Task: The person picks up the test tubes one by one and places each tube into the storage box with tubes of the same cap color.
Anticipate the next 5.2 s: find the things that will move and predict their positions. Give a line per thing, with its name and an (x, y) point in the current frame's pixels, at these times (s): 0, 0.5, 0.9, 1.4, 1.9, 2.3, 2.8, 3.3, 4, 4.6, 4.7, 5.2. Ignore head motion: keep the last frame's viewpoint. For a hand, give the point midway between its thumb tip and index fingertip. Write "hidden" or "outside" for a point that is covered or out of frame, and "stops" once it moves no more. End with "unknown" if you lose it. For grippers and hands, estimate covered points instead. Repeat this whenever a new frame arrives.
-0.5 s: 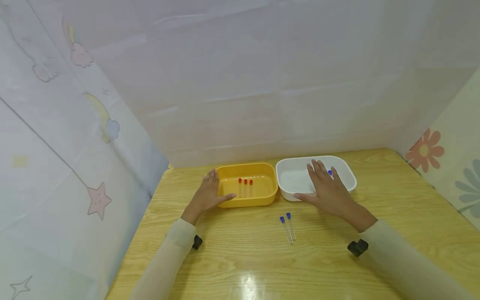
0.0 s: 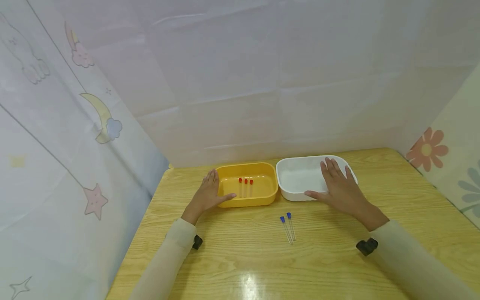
right hand: (321, 178) (333, 176) stops

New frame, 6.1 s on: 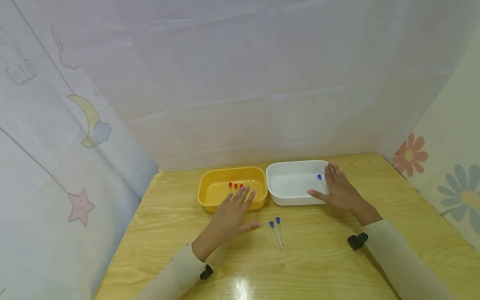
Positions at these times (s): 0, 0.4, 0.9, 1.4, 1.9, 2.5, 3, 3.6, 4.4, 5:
left hand: (263, 208) (271, 217) (277, 227) (280, 233) stops

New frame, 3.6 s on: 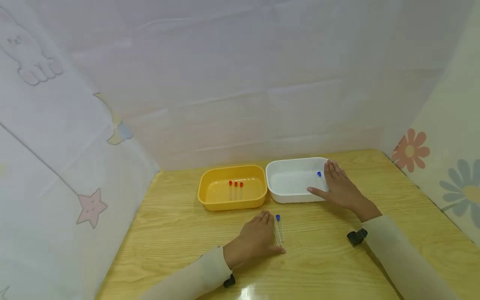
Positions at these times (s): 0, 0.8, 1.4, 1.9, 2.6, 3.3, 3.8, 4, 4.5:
blue-capped test tube: (277, 233) (276, 232) (277, 232) (279, 229) (282, 227) (285, 220) (286, 214) (287, 211) (291, 203)
left hand: (284, 234) (282, 234) (283, 233) (285, 231) (288, 229) (291, 221) (294, 214) (293, 213) (298, 204)

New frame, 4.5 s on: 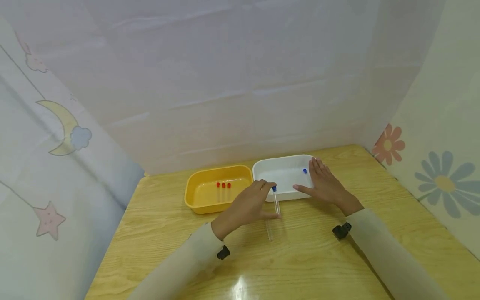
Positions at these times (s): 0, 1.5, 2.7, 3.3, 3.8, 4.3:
blue-capped test tube: (277, 201) (277, 179) (283, 176) (288, 176) stops
left hand: (283, 202) (284, 180) (291, 177) (295, 176) stops

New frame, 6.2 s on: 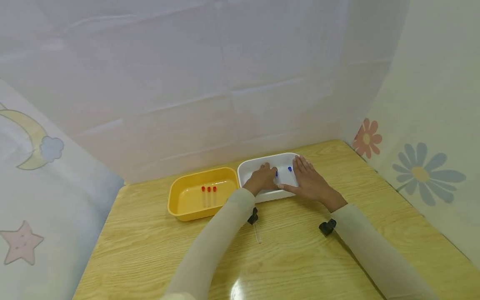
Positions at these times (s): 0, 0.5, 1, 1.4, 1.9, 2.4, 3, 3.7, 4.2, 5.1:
left hand: (284, 180) (284, 180) (283, 178) (282, 176) (280, 176) (270, 173) (266, 177) (264, 184) (263, 190) (262, 204)

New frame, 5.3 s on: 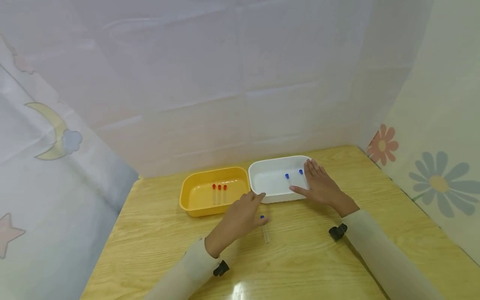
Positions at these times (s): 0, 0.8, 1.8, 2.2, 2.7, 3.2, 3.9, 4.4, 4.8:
blue-capped test tube: (265, 230) (265, 230) (265, 230) (266, 230) (267, 230) (268, 228) (272, 219) (272, 211) (272, 205)
left hand: (273, 208) (268, 227) (270, 234) (271, 235) (271, 235) (272, 231) (278, 220) (278, 212) (278, 206)

